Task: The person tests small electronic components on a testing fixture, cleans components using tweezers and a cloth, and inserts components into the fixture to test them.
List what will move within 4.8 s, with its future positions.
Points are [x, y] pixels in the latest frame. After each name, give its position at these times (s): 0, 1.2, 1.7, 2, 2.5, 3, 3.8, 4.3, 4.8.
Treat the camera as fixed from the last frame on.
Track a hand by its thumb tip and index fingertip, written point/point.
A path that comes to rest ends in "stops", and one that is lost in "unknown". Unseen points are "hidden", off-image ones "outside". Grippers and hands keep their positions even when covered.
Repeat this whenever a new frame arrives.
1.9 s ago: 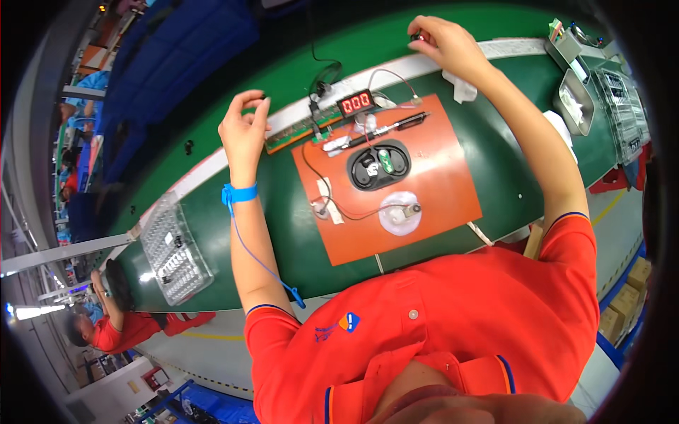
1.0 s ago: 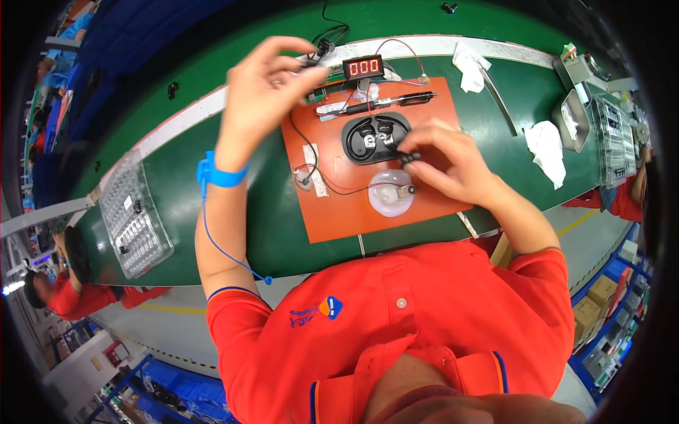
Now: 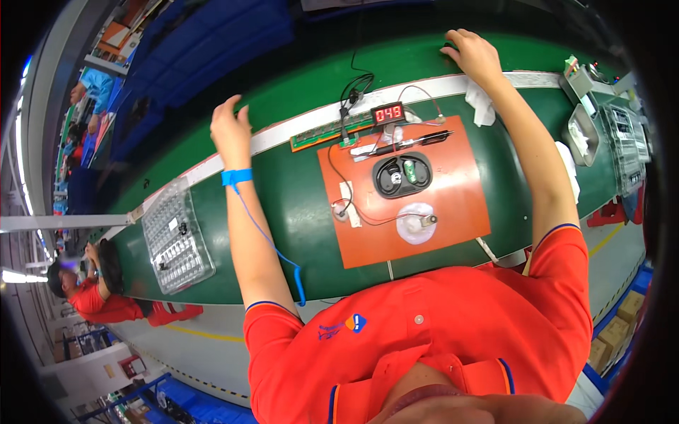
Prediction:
dark glossy earbud: [450, 46] [501, 52] stops
dark glossy earbud: [410, 170] [435, 214] [429, 125] [437, 47] [470, 52] stops
dark glossy earbud: hidden [388, 134] [408, 168] [408, 168] [406, 165] [432, 214] [450, 124] [453, 50] [453, 50]
dark glossy earbud: hidden hidden hidden hidden hidden [345, 96] [364, 134] [384, 152] [405, 172]
left hand: [247, 105]/[242, 96] [374, 137]/[382, 117] [393, 163]/[408, 147] [310, 95]/[310, 80] [278, 93]/[276, 77] [337, 100]/[342, 82] [351, 136]/[354, 123] [399, 181]/[405, 171] [215, 113]/[203, 104]
right hand: [446, 47]/[448, 37] [444, 215]/[440, 205] [437, 126]/[436, 113] [430, 54]/[432, 40] [416, 172]/[416, 153] [448, 218]/[441, 207] [437, 47]/[435, 37] [441, 121]/[434, 112] [417, 190]/[411, 158]

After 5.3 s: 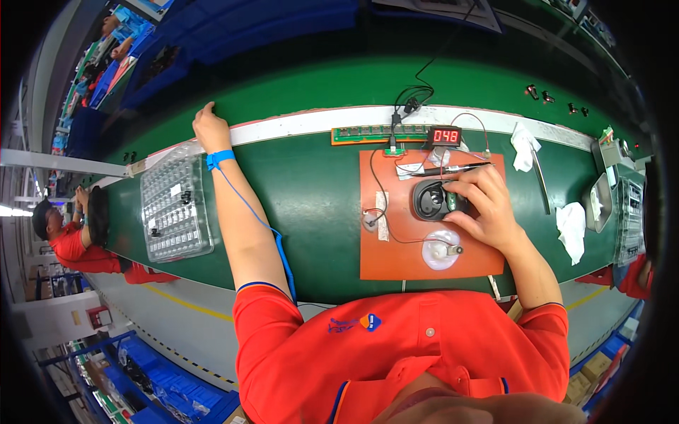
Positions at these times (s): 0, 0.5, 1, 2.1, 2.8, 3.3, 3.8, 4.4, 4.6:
dark glossy earbud: [451, 199] [449, 196] [462, 246] [510, 97] stops
dark glossy earbud: hidden [298, 82] [458, 208] [454, 196] [459, 250] [506, 171] [539, 75] stops
left hand: [215, 112]/[211, 103] [305, 84]/[294, 75] [467, 182]/[456, 176] [287, 81]/[285, 79] [298, 85]/[297, 83] [300, 89]/[299, 89] [290, 96]/[289, 94] [320, 105]/[326, 99] [318, 98]/[324, 92]
right hand: [448, 220]/[453, 187] [446, 212]/[454, 187] [467, 251]/[469, 242] [452, 202]/[460, 184] [467, 246]/[467, 239] [481, 83]/[487, 75] unknown

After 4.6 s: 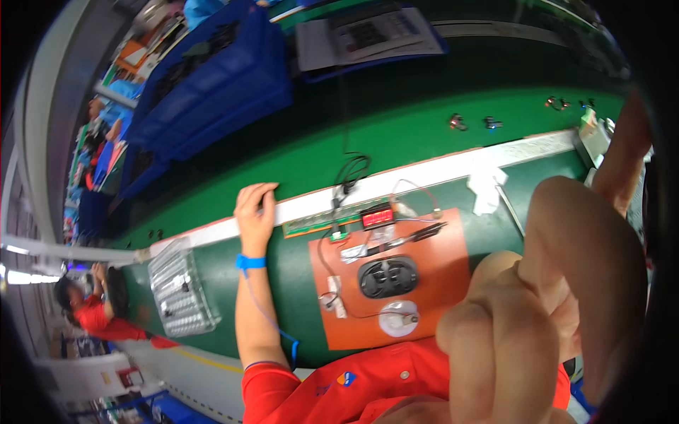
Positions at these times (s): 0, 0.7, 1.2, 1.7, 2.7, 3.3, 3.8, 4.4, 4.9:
metal tweezers: [510, 210] [510, 210] [518, 194] [536, 200] [503, 198] [503, 199] [501, 196] [544, 197] [446, 154]
left hand: [273, 190]/[277, 184] [269, 191]/[271, 184] [276, 196]/[279, 189] [279, 197]/[282, 190] [276, 194]/[279, 188] [455, 267]/[459, 250] [478, 238]/[470, 201] [472, 238]/[477, 205] [317, 237]/[320, 228]
right hand: [638, 175]/[614, 100] [504, 198]/[509, 180] [531, 210]/[536, 209] [554, 206]/[550, 198] [518, 214]/[516, 202] [516, 210]/[513, 201] [513, 207]/[510, 194] [559, 214]/[556, 203] [472, 155]/[463, 145]

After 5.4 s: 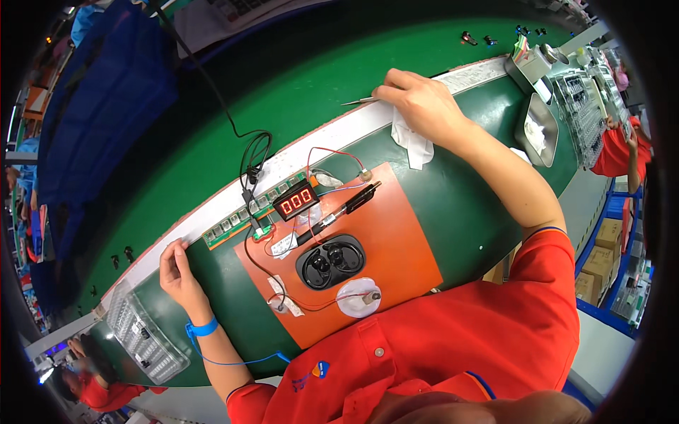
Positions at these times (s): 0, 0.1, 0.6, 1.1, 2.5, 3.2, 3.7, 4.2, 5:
metal tweezers: [362, 101] [364, 99] [374, 79] [387, 92] [541, 119] [538, 126] [366, 102] [342, 99] [316, 129]
dark glossy earbud: [129, 253] [129, 253] [129, 253] [129, 253] [129, 253] [129, 253] hidden hidden [167, 218]
left hand: [177, 247]/[179, 239] [176, 247]/[178, 240] [178, 248]/[178, 239] [177, 249]/[177, 239] [175, 248]/[176, 239] [183, 243]/[184, 235] [164, 219]/[162, 203] [163, 223]/[165, 206] [165, 225]/[163, 213]
right hand: [398, 102]/[382, 95] [400, 99]/[384, 92] [403, 83]/[393, 76] [423, 103]/[408, 89] [547, 136]/[546, 125] [551, 149]/[549, 135] [399, 108]/[380, 97] [378, 107]/[361, 95] [350, 128]/[330, 122]

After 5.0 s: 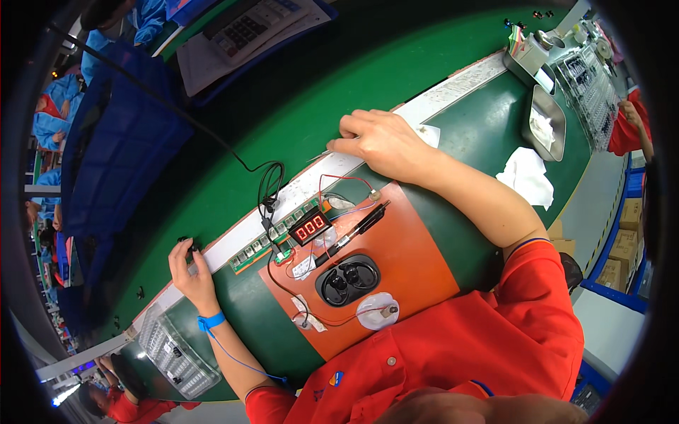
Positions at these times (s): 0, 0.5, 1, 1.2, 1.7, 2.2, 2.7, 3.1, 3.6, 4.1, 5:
metal tweezers: [324, 154] [335, 144] [349, 132] [358, 123] [367, 117] [300, 141] [329, 93] [339, 87] [324, 115] [351, 34] [366, 19]
dark glossy earbud: [193, 245] [189, 237] [195, 240] [200, 239] [194, 240] [182, 251] [176, 259] [171, 260] [170, 256] [173, 263] [176, 262]
dark glossy earbud: [182, 242] [189, 255] [191, 254] [191, 254] [190, 253] [183, 261] [175, 268] [171, 269] [171, 265] [175, 271] [179, 268]
left hand: [192, 252]/[189, 242] [193, 252]/[188, 241] [196, 248]/[193, 235] [199, 246]/[197, 231] [196, 246]/[190, 234] [187, 247]/[178, 239] [178, 250]/[171, 245] [173, 251]/[165, 246] [173, 251]/[165, 247] [177, 254]/[170, 250] [179, 250]/[173, 245]
right hand: [355, 149]/[336, 146] [367, 136]/[350, 134] [382, 124]/[366, 120] [388, 120]/[372, 116] [394, 117]/[379, 114] [331, 134]/[320, 129] [353, 102]/[343, 95] [360, 97]/[350, 90] [351, 118]/[340, 113] [360, 46]/[356, 42] [378, 25]/[376, 23]

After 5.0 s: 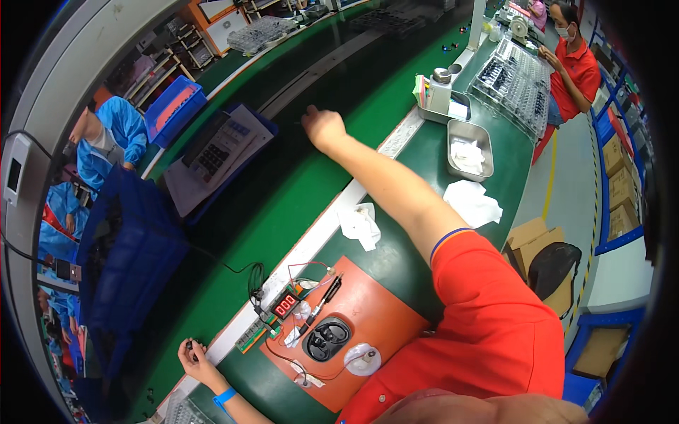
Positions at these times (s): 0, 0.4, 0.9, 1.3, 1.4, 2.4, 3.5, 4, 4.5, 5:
metal tweezers: [300, 123] [473, 126] [480, 133] [402, 188] [373, 212] [363, 218] [312, 226] [310, 224] [327, 187] [331, 199]
small stained white cloth: [360, 225] [360, 225] [360, 225] [360, 225] [360, 225] [360, 225] [291, 227] [290, 227] [301, 208] [307, 202]
dark glossy earbud: [190, 349] [187, 344] [191, 340] [195, 332] [196, 334] [259, 370] stops
dark glossy earbud: [194, 357] [190, 353] [193, 352] [194, 341] [193, 349] [239, 381] stops
left hand: [192, 342]/[186, 338] [190, 339]/[184, 334] [194, 336]/[187, 331] [196, 337]/[190, 332] [196, 339]/[190, 334] [204, 322]/[199, 312] [196, 350]/[190, 344] stops
right hand: [311, 125]/[309, 123] [477, 126]/[472, 124] [492, 143]/[492, 143] [423, 190]/[419, 182] [394, 210]/[390, 203] [382, 220]/[379, 213] [335, 217]/[325, 215] [333, 208]/[326, 207] [348, 185]/[340, 184] [353, 189]/[348, 188]

